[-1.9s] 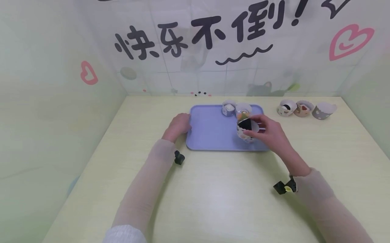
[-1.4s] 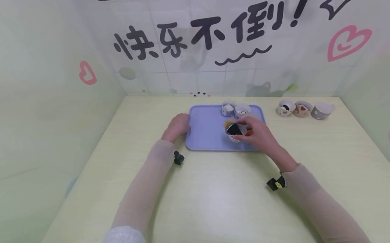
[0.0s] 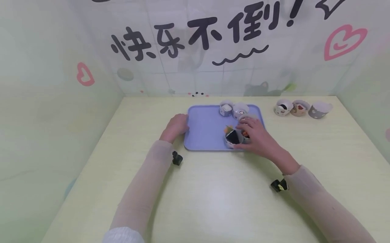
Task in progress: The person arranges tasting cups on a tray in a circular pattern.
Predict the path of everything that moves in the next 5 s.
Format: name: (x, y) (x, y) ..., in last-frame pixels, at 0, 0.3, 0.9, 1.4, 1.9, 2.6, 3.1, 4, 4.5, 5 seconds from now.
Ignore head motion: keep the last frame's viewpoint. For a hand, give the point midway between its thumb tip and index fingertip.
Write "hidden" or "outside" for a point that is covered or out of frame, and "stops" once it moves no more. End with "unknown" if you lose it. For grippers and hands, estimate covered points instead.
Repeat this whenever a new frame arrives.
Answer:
right hand: (230, 137) (240, 131) (259, 123) (271, 120) (280, 117) (306, 105) (314, 103) (331, 96) (321, 105) (317, 109)

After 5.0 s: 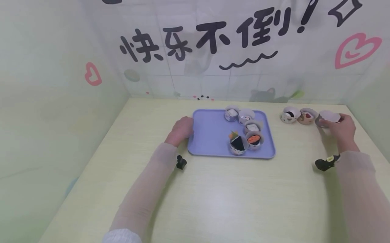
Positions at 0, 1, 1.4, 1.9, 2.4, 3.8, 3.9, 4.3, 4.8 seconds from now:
gray paper cup with white and yellow food: (328, 119) (331, 119) (326, 118) (308, 115) (286, 113) (233, 114) (231, 115) (223, 126) (218, 137)
right hand: (326, 117) (329, 116) (320, 115) (304, 112) (282, 109) (228, 111) (225, 113) (216, 125) (212, 135)

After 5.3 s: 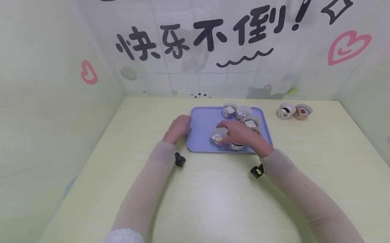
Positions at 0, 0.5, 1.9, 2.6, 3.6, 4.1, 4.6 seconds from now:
right hand: (212, 136) (214, 135) (285, 105) (312, 101) (307, 109) (298, 111) (298, 111)

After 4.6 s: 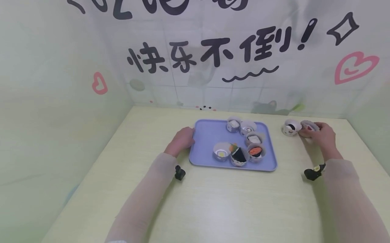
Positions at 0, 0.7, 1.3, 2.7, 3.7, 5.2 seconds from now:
brown paper cup with red-centered sushi: (309, 128) (312, 126) (308, 121) (251, 122) (219, 132) (215, 140)
right hand: (304, 126) (307, 123) (302, 118) (244, 121) (212, 129) (208, 137)

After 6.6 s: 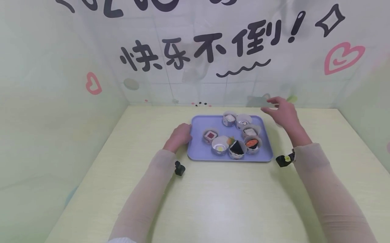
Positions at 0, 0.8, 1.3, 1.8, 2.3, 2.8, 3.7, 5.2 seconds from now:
white paper cup with black-topped sushi: (283, 119) (283, 119) (284, 119) (283, 120) (279, 115) (267, 110) (227, 112) (216, 124)
right hand: (259, 105) (285, 106) (281, 115) (280, 116) (275, 112) (261, 106) (222, 111) (211, 119)

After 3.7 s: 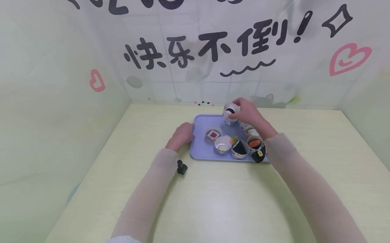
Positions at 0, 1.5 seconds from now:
white paper cup with black-topped sushi: (232, 111) (220, 123)
right hand: (225, 110) (215, 119)

